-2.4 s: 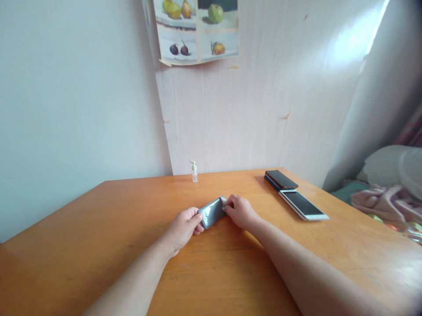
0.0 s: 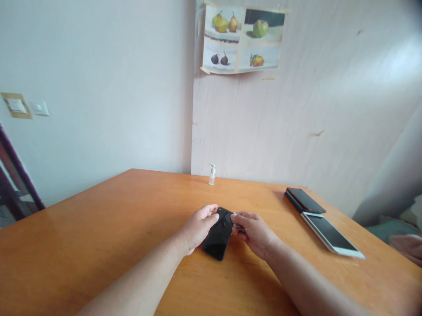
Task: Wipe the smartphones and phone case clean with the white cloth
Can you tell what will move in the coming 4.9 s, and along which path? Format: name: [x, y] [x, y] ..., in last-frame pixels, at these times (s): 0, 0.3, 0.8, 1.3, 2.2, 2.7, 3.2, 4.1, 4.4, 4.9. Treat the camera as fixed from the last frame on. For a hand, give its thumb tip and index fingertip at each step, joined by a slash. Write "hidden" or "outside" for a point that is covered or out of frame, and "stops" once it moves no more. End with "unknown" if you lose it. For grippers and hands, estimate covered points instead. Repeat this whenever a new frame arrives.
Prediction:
black and gray smartphone: [218, 233] [231, 224] [234, 228] [233, 234] stops
white cloth: [236, 221] [240, 220] [244, 216] [236, 218] [225, 218] [222, 214] [212, 216] [228, 226] [222, 219] [224, 223]
left hand: [222, 217]/[221, 208] [230, 241]/[222, 208] [225, 242]/[222, 212] [230, 236]/[225, 216] [222, 216]/[220, 219] [214, 207]/[211, 209] [206, 202]/[202, 203] [230, 224]/[228, 223] [222, 215]/[220, 215] [220, 216]/[217, 207]
right hand: [231, 216]/[235, 222] [236, 212]/[239, 219] [243, 210]/[242, 207] [240, 208]/[236, 207] [231, 221]/[229, 211] [235, 220]/[234, 217] [232, 222]/[229, 219] [235, 217]/[237, 225] [236, 212]/[235, 209] [228, 223]/[227, 227]

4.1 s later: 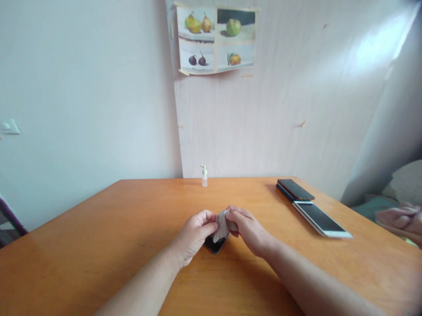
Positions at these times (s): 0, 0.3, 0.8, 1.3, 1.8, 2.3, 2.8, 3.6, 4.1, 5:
white cloth: [222, 226] [215, 220] [217, 224] [219, 222] [220, 223] [222, 215] [233, 213] [233, 218] [232, 218] [225, 221]
left hand: [223, 225]/[221, 223] [214, 217]/[213, 217] [212, 218]/[210, 209] [215, 217]/[212, 214] [218, 223]/[214, 222] [216, 225]/[224, 221] [220, 243]/[213, 224] [223, 250]/[215, 224] [224, 249]/[216, 219] [226, 247]/[213, 216]
right hand: [227, 216]/[230, 224] [229, 212]/[227, 208] [221, 224]/[221, 228] [223, 222]/[224, 225] [220, 220]/[224, 220] [219, 216]/[223, 217] [233, 213]/[233, 215] [236, 219]/[232, 220] [234, 219]/[230, 220] [227, 220]/[223, 222]

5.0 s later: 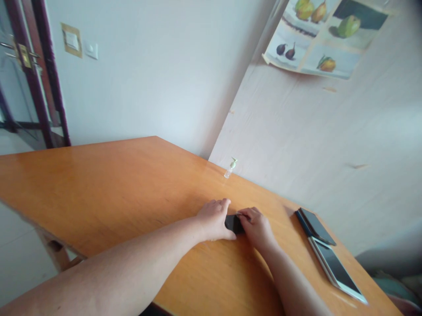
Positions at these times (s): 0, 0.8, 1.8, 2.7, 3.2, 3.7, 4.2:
white cloth: [239, 216] [236, 225] [252, 225] [243, 220] [238, 217] stops
left hand: [234, 239]/[231, 207] [231, 236]/[229, 217] [231, 237]/[229, 219] [229, 235]/[231, 208] stops
right hand: [243, 216]/[237, 216] [242, 226]/[237, 226] [255, 228]/[252, 230] [232, 220]/[227, 219] [241, 217]/[238, 219] [242, 217]/[236, 216] [244, 218]/[239, 220]

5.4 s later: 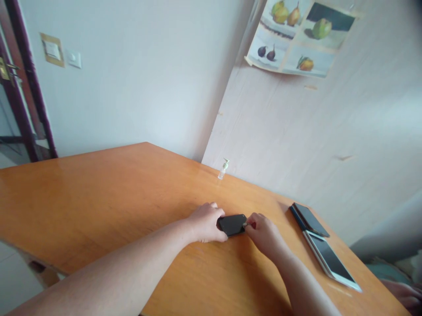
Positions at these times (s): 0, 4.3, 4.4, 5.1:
left hand: [226, 240]/[224, 225] [257, 261]/[300, 293] [239, 253]/[275, 276] [207, 220]/[202, 234]

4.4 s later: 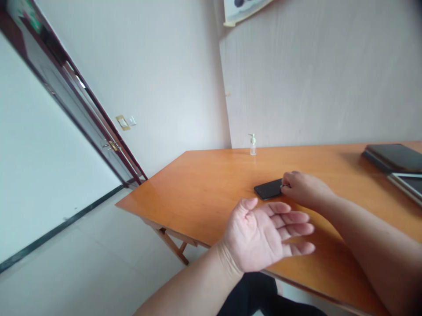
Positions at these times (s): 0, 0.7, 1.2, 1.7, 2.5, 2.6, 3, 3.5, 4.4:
white cloth: [282, 187] [281, 188] [280, 187] [281, 188] [281, 187] [281, 187] [286, 185] [279, 188] [264, 193]
left hand: [258, 201]/[288, 210] [235, 188]/[235, 199] [213, 177]/[217, 179] [216, 185]/[222, 191] [221, 187]/[225, 192] [232, 185]/[234, 190] [266, 204]/[258, 182] [263, 201]/[259, 183] [263, 200]/[259, 181]
right hand: [285, 186]/[287, 188] [285, 185]/[286, 188] [285, 185]/[285, 188] [285, 185]/[285, 188] [285, 186]/[285, 188] [285, 186]/[285, 188] [290, 183]/[289, 185] [284, 187]/[281, 191] [269, 190]/[266, 195]

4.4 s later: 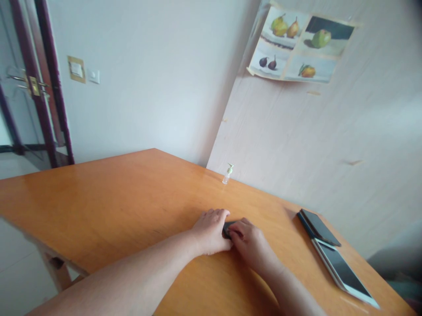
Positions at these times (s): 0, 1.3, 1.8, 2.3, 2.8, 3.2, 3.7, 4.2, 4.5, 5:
black and gray smartphone: [229, 229] [229, 229] [229, 229] [229, 229] [229, 229] [229, 229] [229, 229] [229, 231] [235, 230] [238, 230]
white cloth: [230, 233] [233, 230] [230, 232] [233, 240] [233, 238] [234, 234] [234, 230] [232, 222] [249, 216] [256, 216]
left hand: [229, 242]/[230, 218] [229, 243]/[229, 212] [229, 242]/[229, 212] [230, 243]/[230, 214] [229, 242]/[229, 215] [231, 243]/[229, 216] [232, 243]/[223, 230] [228, 240]/[229, 225] [228, 239]/[230, 226] [228, 241]/[232, 227]
right hand: [236, 231]/[232, 235] [239, 230]/[229, 229] [238, 233]/[230, 236] [239, 237]/[236, 238] [240, 235]/[237, 236] [240, 232]/[238, 234] [241, 230]/[236, 231] [239, 223]/[235, 224] [249, 218]/[245, 220] [256, 216]/[253, 223]

